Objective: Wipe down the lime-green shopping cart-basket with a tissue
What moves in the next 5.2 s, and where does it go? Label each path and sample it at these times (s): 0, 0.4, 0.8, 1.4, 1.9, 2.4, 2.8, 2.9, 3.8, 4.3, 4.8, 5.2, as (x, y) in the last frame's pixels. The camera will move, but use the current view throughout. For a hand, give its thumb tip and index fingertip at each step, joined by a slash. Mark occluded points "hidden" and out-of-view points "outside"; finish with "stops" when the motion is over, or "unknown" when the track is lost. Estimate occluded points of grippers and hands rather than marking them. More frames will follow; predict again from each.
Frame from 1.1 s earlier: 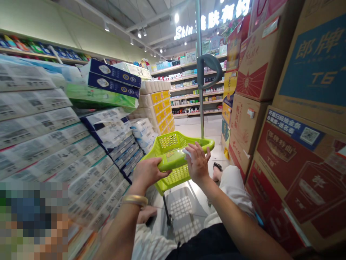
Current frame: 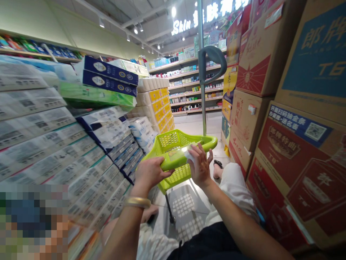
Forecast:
white tissue: (189, 153) (183, 155) (181, 156) (179, 157) (187, 155) (191, 155) (170, 161) (172, 160) (184, 158) (186, 160) (182, 159) (201, 150)
right hand: (190, 159)/(187, 152) (185, 160)/(181, 153) (183, 161)/(179, 154) (181, 161)/(177, 154) (187, 158)/(183, 151) (192, 159)/(190, 152) (173, 164)/(169, 158) (174, 164)/(170, 157) (185, 161)/(182, 151) (188, 162)/(182, 153) (184, 162)/(179, 150) (203, 152)/(202, 141)

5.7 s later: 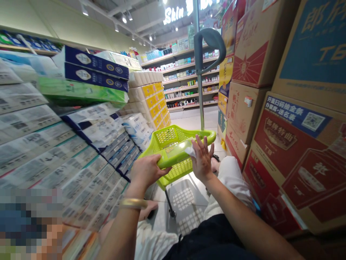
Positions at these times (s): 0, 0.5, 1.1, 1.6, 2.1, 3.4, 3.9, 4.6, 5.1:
white tissue: (191, 151) (173, 159) (172, 155) (171, 156) (171, 153) (179, 144) (183, 142) (188, 142) (189, 145)
left hand: (169, 166)/(158, 166) (171, 167)/(159, 166) (170, 168)/(160, 166) (173, 169)/(161, 163) (162, 158)/(161, 165) (164, 157)/(163, 164) (163, 159)/(163, 164) (163, 159)/(162, 164) (154, 162)/(152, 168)
right hand: (191, 153)/(190, 140) (174, 162)/(171, 151) (173, 152)/(169, 146) (173, 151)/(169, 147) (174, 150)/(170, 149) (177, 141)/(178, 146) (183, 137)/(184, 144) (189, 138)/(187, 142) (190, 142)/(187, 143)

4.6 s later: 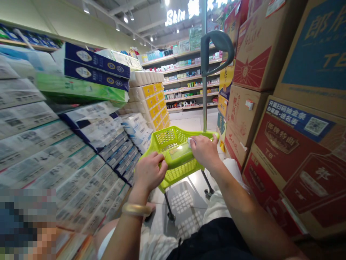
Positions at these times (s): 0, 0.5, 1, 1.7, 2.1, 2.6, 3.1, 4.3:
lime-green shopping cart: (175, 152) (172, 154) (168, 154) stops
white tissue: (190, 143) (191, 146) (185, 151) (181, 153) (173, 153) hidden hidden hidden
left hand: (164, 160)/(163, 165) (155, 163)/(153, 170) (167, 154)/(165, 145) (170, 155)/(168, 151) stops
right hand: (191, 139)/(189, 143) (192, 143)/(189, 145) (186, 149)/(183, 151) (182, 149)/(179, 150) (175, 154)/(173, 153) (185, 149)/(181, 150) (189, 147)/(184, 147) (183, 148)/(182, 152)

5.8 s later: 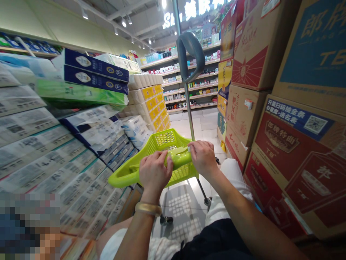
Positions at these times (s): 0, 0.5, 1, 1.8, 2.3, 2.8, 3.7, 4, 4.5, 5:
right hand: (191, 146)/(187, 148) (189, 148)/(185, 148) (185, 150)/(181, 150) (176, 156)/(172, 156) (177, 155)/(174, 156) (177, 156)/(175, 158) (185, 150)/(182, 152) (189, 149)/(184, 151) (188, 148)/(184, 151) (187, 150)/(183, 153)

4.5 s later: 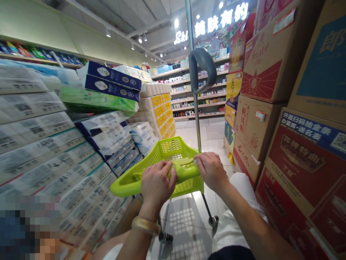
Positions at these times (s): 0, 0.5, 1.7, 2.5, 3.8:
white tissue: hidden hidden (186, 170) (188, 148) (179, 114)
left hand: (174, 168)/(173, 164) (171, 170)/(171, 165) (165, 168)/(167, 162) (193, 179)/(185, 184) (188, 181)/(180, 187)
right hand: (197, 158)/(192, 162) (197, 160)/(192, 164) (190, 167)/(183, 170) (185, 150)/(188, 141) (171, 118)/(172, 110)

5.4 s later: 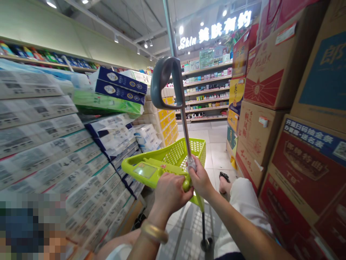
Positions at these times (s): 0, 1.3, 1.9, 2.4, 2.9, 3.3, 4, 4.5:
white tissue: (191, 163) (188, 151) (187, 149) (188, 150) (188, 156) (190, 161) (189, 157) (186, 154)
right hand: (188, 166)/(187, 155) (185, 155)/(184, 140) (185, 155)/(184, 140) (185, 157)/(184, 144) (186, 163)/(184, 150) (189, 167)/(187, 154) (186, 164)/(188, 145) (181, 158)/(187, 138)

